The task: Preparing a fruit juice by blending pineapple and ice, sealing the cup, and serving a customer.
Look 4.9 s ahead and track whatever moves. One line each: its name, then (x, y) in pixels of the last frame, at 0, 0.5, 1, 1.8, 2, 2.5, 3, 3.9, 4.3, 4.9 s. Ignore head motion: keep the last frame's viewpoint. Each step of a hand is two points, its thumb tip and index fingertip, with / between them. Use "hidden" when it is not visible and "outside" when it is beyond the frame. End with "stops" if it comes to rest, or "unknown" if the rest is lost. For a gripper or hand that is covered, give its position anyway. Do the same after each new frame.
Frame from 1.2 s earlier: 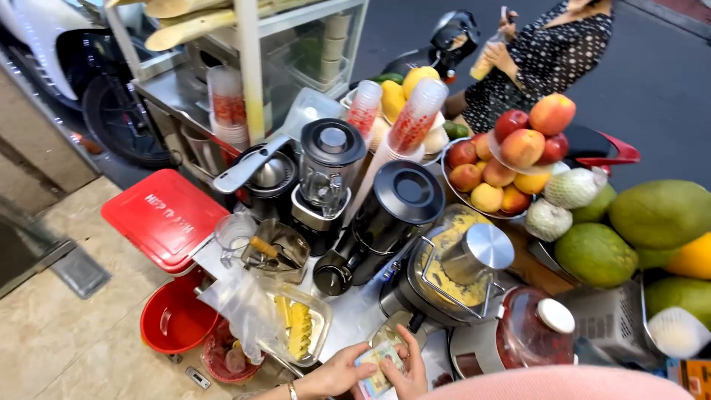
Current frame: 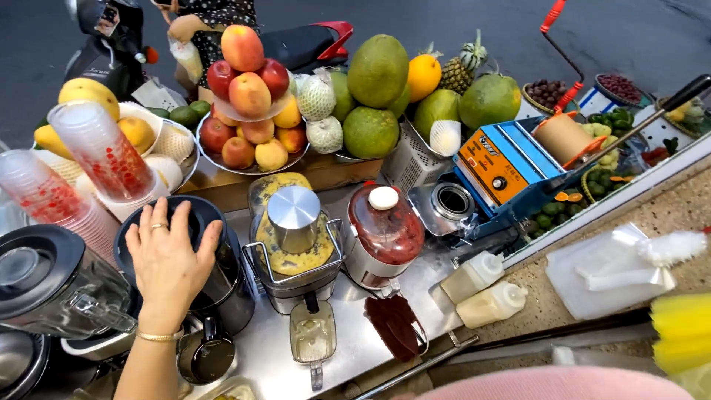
left hand: (215, 223)/(185, 194) (214, 207)/(184, 189) (210, 208)/(183, 189) (191, 199)/(176, 201) (206, 202)/(174, 188) (183, 204)/(158, 193) (224, 291)/(195, 263) outside outside outside

